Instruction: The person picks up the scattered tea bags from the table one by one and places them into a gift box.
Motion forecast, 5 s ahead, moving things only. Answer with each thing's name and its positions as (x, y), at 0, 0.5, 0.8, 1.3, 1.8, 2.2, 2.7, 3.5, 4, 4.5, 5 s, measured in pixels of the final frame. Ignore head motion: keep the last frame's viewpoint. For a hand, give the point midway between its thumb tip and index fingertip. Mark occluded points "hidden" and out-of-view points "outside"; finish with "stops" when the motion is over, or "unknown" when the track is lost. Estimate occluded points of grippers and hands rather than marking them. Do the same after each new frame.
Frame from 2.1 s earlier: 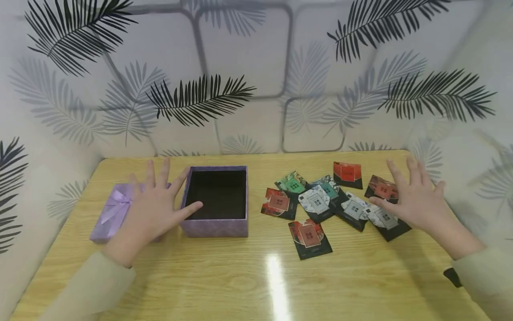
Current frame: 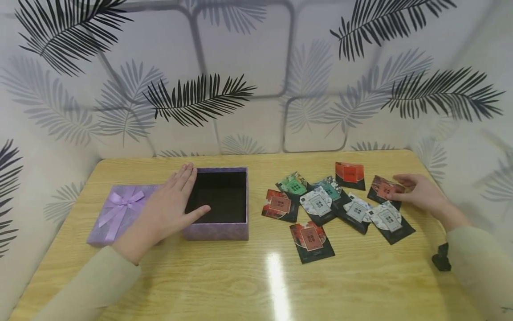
dark red and black tea bag: (386, 193) (385, 191) (386, 187) (389, 170) (349, 152) (304, 151) (263, 148) (220, 180) (215, 203) (214, 208) (217, 209)
right hand: (381, 183) (382, 184) (384, 178) (386, 159) (351, 141) (309, 139) (271, 134) (227, 164) (221, 188) (222, 192) (220, 185)

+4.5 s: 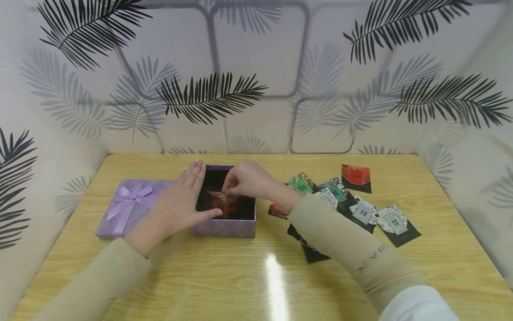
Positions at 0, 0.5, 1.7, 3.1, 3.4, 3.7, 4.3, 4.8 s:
red and black tea bag: (279, 211) (279, 211) (279, 211) (286, 204) (287, 204) (288, 201) (290, 181) (280, 153)
right hand: (230, 190) (228, 183) (276, 179) (277, 194) (277, 193) (277, 187) (286, 163) (286, 137)

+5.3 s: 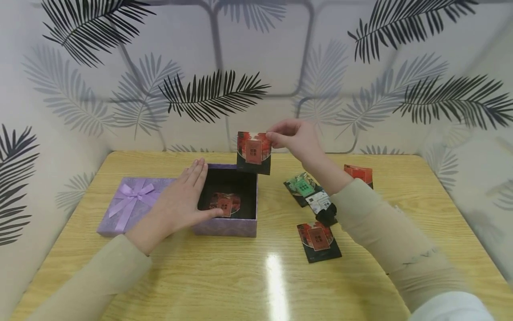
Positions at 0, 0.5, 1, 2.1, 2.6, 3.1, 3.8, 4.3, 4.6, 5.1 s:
red and black tea bag: (254, 152) (231, 175) (226, 193) (224, 203) stops
right hand: (268, 137) (243, 158) (236, 176) (234, 185) (247, 169) (275, 155) (300, 159) (303, 168) (304, 170) (301, 176)

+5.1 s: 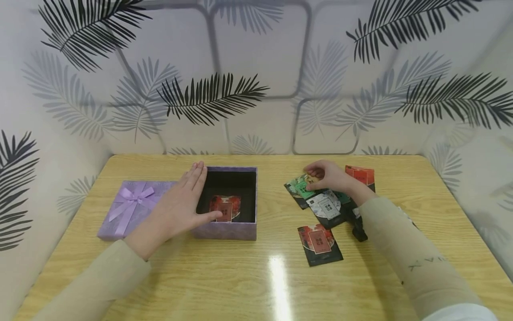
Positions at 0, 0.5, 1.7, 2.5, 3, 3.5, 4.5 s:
green and black tea bag: (302, 189) (303, 188) (300, 183) (291, 155) (266, 148) (239, 167) (225, 202)
right hand: (302, 177) (301, 181) (298, 167) (299, 141) (280, 134) (253, 150) (235, 184)

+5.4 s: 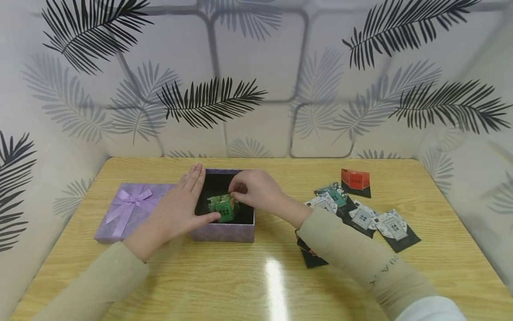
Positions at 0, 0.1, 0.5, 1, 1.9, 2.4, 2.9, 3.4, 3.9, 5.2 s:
red and black tea bag: (312, 256) (312, 256) (312, 256) (312, 256) (312, 256) (312, 256) (312, 256) (321, 244) (319, 243) (315, 243)
right hand: (234, 191) (234, 189) (236, 184) (257, 176) (295, 197) (305, 211) (304, 223) (305, 230) (304, 233) (297, 222)

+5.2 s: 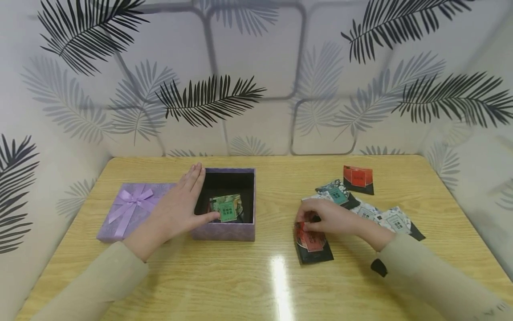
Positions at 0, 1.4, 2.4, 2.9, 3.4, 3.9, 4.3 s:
red and black tea bag: (313, 242) (271, 170) (229, 195) (226, 204) (226, 209) stops
right hand: (297, 220) (261, 153) (224, 178) (221, 189) (220, 186) (246, 167) (282, 165)

